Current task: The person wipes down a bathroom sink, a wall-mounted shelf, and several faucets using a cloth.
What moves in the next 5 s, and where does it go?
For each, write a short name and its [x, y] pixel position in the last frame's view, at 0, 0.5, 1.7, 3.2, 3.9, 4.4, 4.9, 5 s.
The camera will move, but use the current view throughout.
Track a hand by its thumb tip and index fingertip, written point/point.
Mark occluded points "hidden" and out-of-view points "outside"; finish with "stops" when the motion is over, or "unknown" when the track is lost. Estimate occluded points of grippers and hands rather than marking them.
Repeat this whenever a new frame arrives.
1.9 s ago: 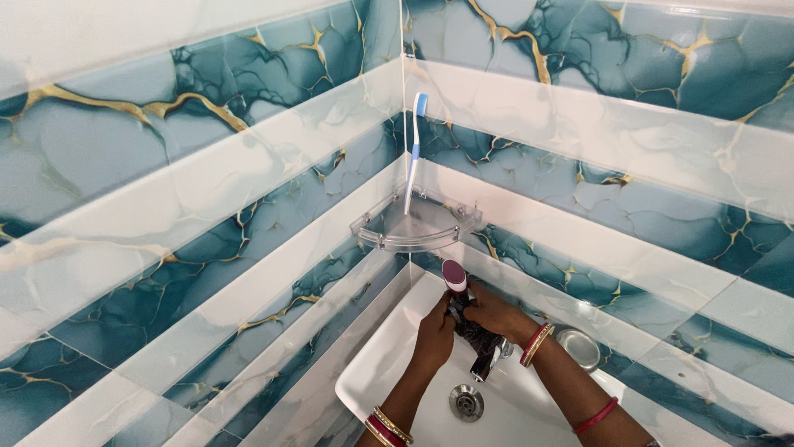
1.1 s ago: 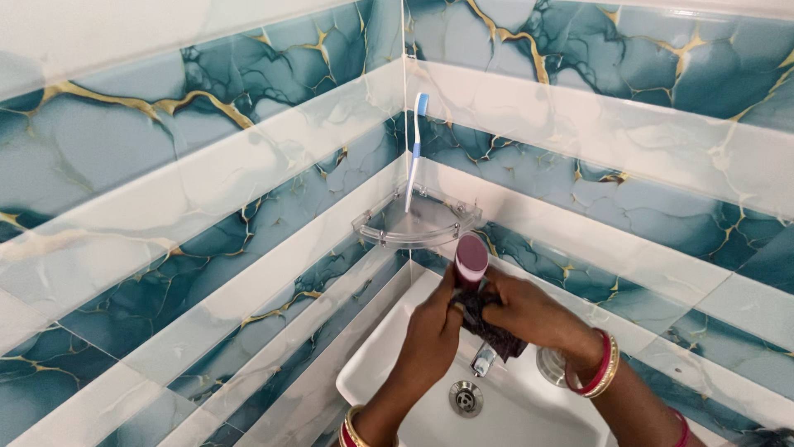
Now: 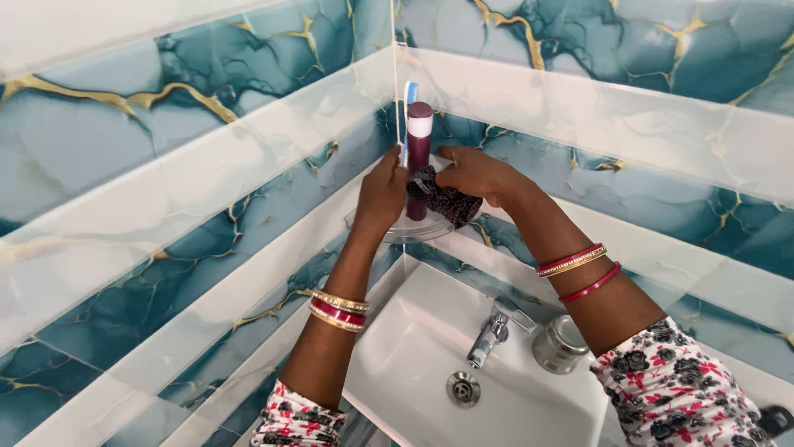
maroon bottle with white band: [418, 161] [425, 142] stops
dark patterned cloth: [447, 200] [586, 384] [432, 229] [404, 214] [492, 325] outside outside outside
small steel container: [560, 344] [560, 344] [415, 170] [397, 181] [385, 180] hidden hidden hidden
left hand: [401, 166]/[399, 143] [526, 387]/[530, 363] [392, 194]/[378, 158] [385, 194]/[379, 198] [437, 306]/[437, 282] outside outside outside
right hand: [439, 183]/[433, 154] [582, 361]/[569, 337] [423, 209]/[421, 176] [411, 194]/[425, 187] [499, 294]/[497, 294] outside outside outside

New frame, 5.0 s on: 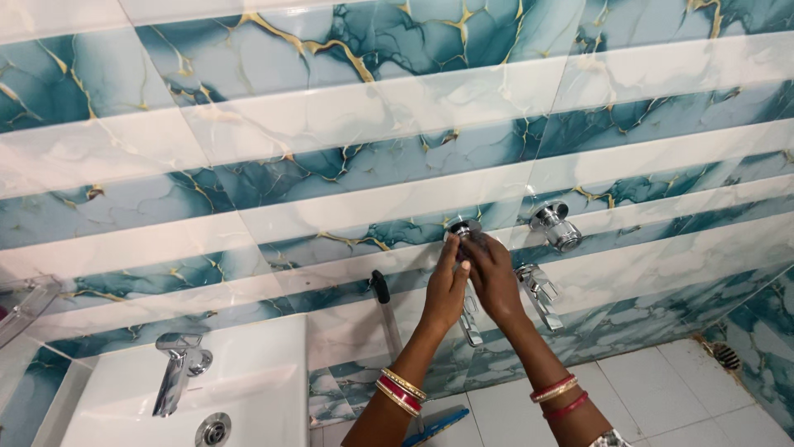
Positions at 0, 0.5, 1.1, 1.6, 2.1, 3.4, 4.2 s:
dark patterned cloth: [470, 243] [486, 262] [458, 252] [474, 244] [484, 303] [486, 252] [475, 266]
left hand: [466, 262]/[454, 237] [486, 280]/[482, 254] [464, 268]/[454, 242] [470, 247]/[463, 228] [492, 314]/[475, 291] [473, 248]/[473, 235] [446, 235]/[452, 247]
right hand: [466, 263]/[465, 242] [488, 272]/[475, 262] [450, 284]/[444, 259] [472, 258]/[484, 231] [491, 317]/[492, 293] [501, 246]/[497, 249] [495, 258]/[493, 261]

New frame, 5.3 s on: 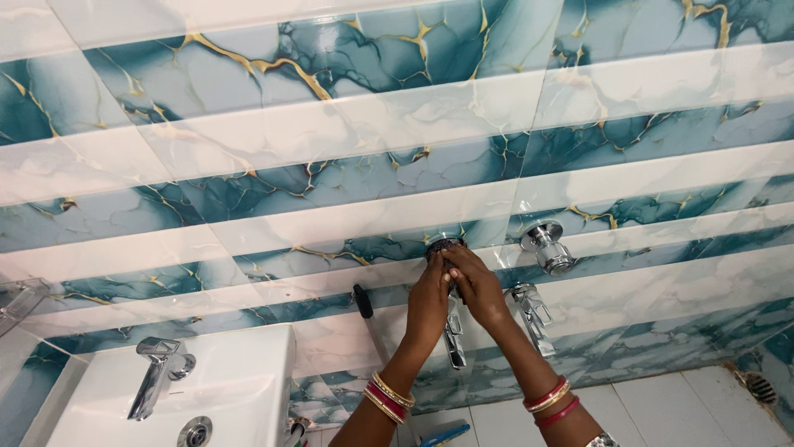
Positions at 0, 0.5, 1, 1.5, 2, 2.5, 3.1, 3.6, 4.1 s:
dark patterned cloth: [447, 251] [451, 294] [447, 259] [447, 255] [480, 290] [458, 279] [447, 311] [436, 241] [441, 250]
left hand: [446, 272]/[438, 252] [447, 321]/[445, 298] [446, 292]/[435, 261] [443, 298]/[437, 275] [447, 315]/[466, 303] [461, 304]/[442, 273] [437, 310]/[437, 304] [443, 260]/[440, 237] [435, 260]/[428, 237]
right hand: [452, 270]/[447, 250] [454, 322]/[452, 299] [453, 287]/[455, 256] [442, 294]/[439, 263] [485, 313]/[478, 290] [464, 291]/[471, 264] [461, 327]/[460, 287] [457, 256]/[447, 238] [451, 252]/[449, 236]

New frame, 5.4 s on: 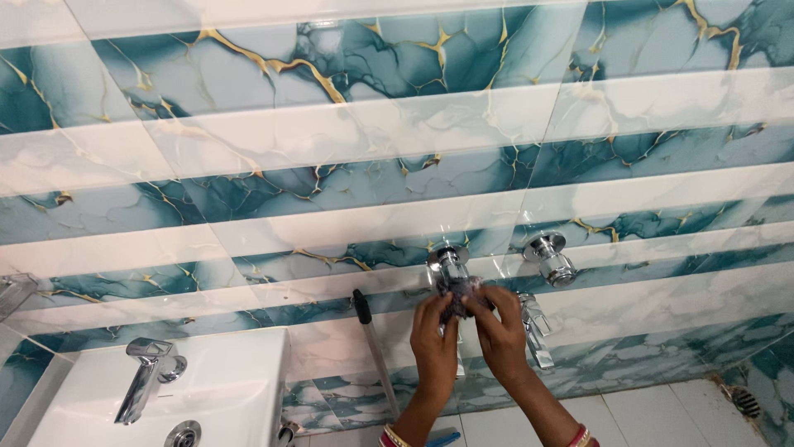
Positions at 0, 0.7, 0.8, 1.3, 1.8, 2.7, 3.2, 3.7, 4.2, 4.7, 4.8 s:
dark patterned cloth: [460, 297] [513, 307] [547, 274] [542, 253] [558, 305] [538, 317] [541, 334] [527, 345] [532, 369] [537, 393] [530, 403]
left hand: [455, 322]/[449, 299] [504, 332]/[506, 311] [528, 305]/[536, 283] [544, 260]/[545, 242] [552, 322]/[546, 296] [524, 327]/[527, 300] [536, 337]/[536, 317] [519, 337]/[517, 323] [520, 355]/[520, 347] [531, 381]/[525, 367] [530, 392]/[519, 372]
right hand: [479, 314]/[468, 299] [528, 329]/[525, 310] [560, 301]/[558, 283] [551, 248]/[549, 242] [575, 313]/[576, 291] [551, 316]/[551, 304] [549, 328]/[548, 314] [539, 333]/[539, 327] [538, 343]/[540, 339] [542, 370]/[543, 368] [541, 377]/[537, 372]

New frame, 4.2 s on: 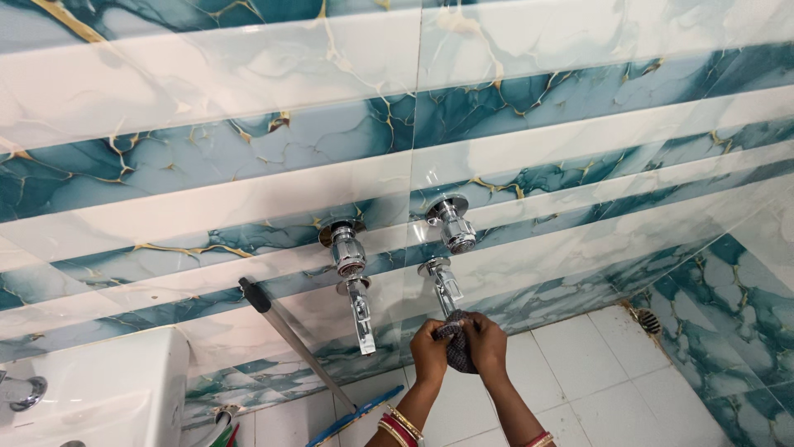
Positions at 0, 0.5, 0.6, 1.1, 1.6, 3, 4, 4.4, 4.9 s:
dark patterned cloth: [459, 344] [464, 367] [457, 379] [448, 367] [452, 348] [453, 316] [370, 323] [367, 323] [359, 298]
left hand: [446, 330]/[446, 322] [458, 356]/[453, 341] [458, 367]/[447, 346] [444, 357]/[440, 341] [449, 336]/[443, 324] [449, 316]/[440, 301] [358, 318]/[353, 314] [362, 332]/[355, 295] [342, 315]/[344, 288]
right hand: [464, 316]/[467, 310] [469, 344]/[471, 340] [467, 352]/[465, 346] [445, 287]/[465, 277] [459, 280]/[459, 262] [470, 319]/[465, 301] [380, 316]/[370, 303] [381, 317]/[371, 304] [377, 303]/[370, 287]

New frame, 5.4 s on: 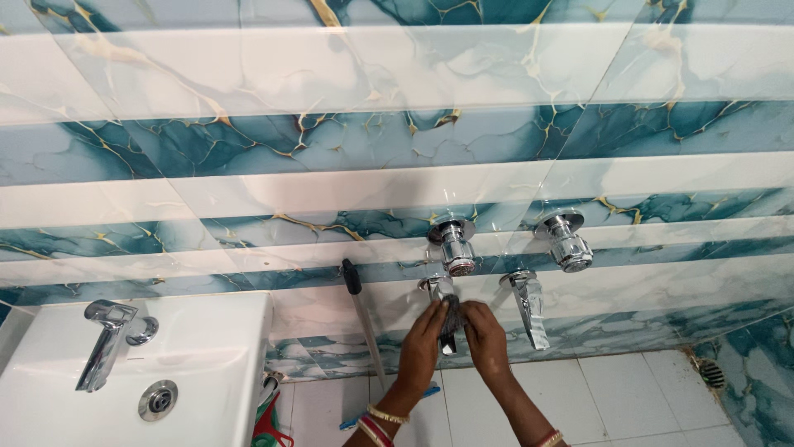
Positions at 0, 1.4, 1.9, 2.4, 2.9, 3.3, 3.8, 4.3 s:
dark patterned cloth: [452, 319] [446, 320] [449, 333] [452, 342] [455, 365] [448, 318] [458, 382] [466, 261]
left hand: [439, 328]/[446, 301] [430, 330]/[436, 303] [431, 345]/[435, 313] [434, 355]/[437, 323] [437, 371]/[439, 342] [432, 315]/[436, 294] [444, 397]/[444, 363] [461, 272]/[457, 243]
right hand: [468, 324]/[460, 308] [463, 321]/[459, 308] [465, 334]/[461, 322] [466, 343]/[460, 333] [471, 364]/[466, 350] [462, 312]/[458, 303] [480, 386]/[469, 371] [477, 256]/[482, 244]

